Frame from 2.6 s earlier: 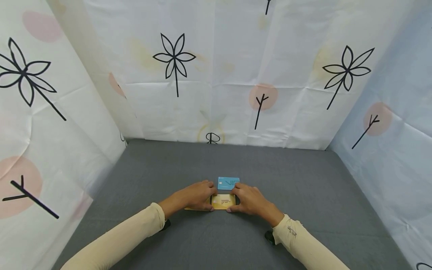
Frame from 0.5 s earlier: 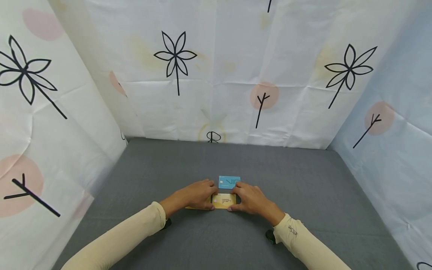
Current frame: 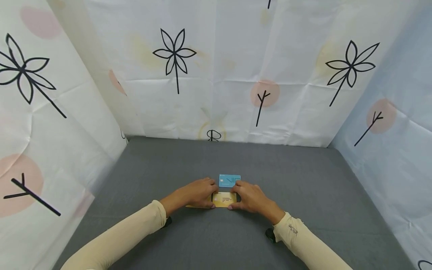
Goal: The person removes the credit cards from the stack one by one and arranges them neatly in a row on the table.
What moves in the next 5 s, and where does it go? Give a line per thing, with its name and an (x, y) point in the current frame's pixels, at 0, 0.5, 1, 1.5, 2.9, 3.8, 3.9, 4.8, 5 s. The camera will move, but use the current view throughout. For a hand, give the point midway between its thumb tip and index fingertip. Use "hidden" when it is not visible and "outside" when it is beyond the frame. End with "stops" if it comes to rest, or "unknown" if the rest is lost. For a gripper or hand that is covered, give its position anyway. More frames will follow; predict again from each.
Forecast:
left hand: (215, 202) (215, 202) (216, 202) (220, 197) (221, 183) stops
right hand: (228, 203) (228, 204) (228, 202) (232, 192) (235, 185) stops

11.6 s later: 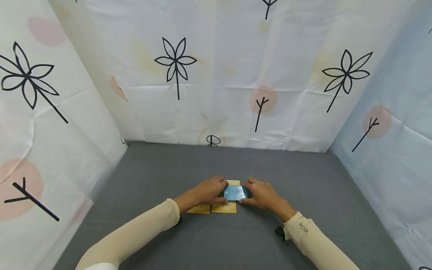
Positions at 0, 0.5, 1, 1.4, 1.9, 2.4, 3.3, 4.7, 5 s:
blue VIP card: (236, 193) (236, 194) (237, 195) (237, 197) (238, 197) (240, 197) (242, 199) (245, 199) (245, 199)
left hand: (227, 195) (228, 196) (228, 198) (229, 198) (230, 199) (231, 199) (233, 202) stops
right hand: (240, 195) (240, 197) (241, 198) (241, 199) (242, 200) (244, 200) (247, 203) (250, 202) (251, 202)

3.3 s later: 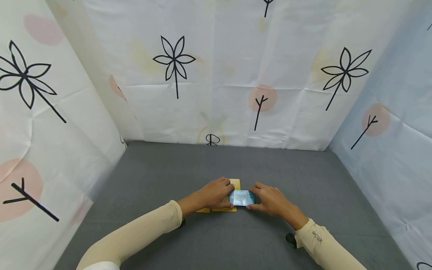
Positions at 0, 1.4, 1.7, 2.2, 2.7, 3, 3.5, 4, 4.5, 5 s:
blue VIP card: (242, 198) (245, 198) (245, 198) (246, 198) (247, 199) (247, 200) (248, 200) stops
left hand: (233, 201) (235, 200) (235, 200) (237, 200) (237, 201) (238, 202) (238, 202) stops
right hand: (247, 201) (250, 201) (251, 201) (252, 202) (253, 203) (253, 204) stops

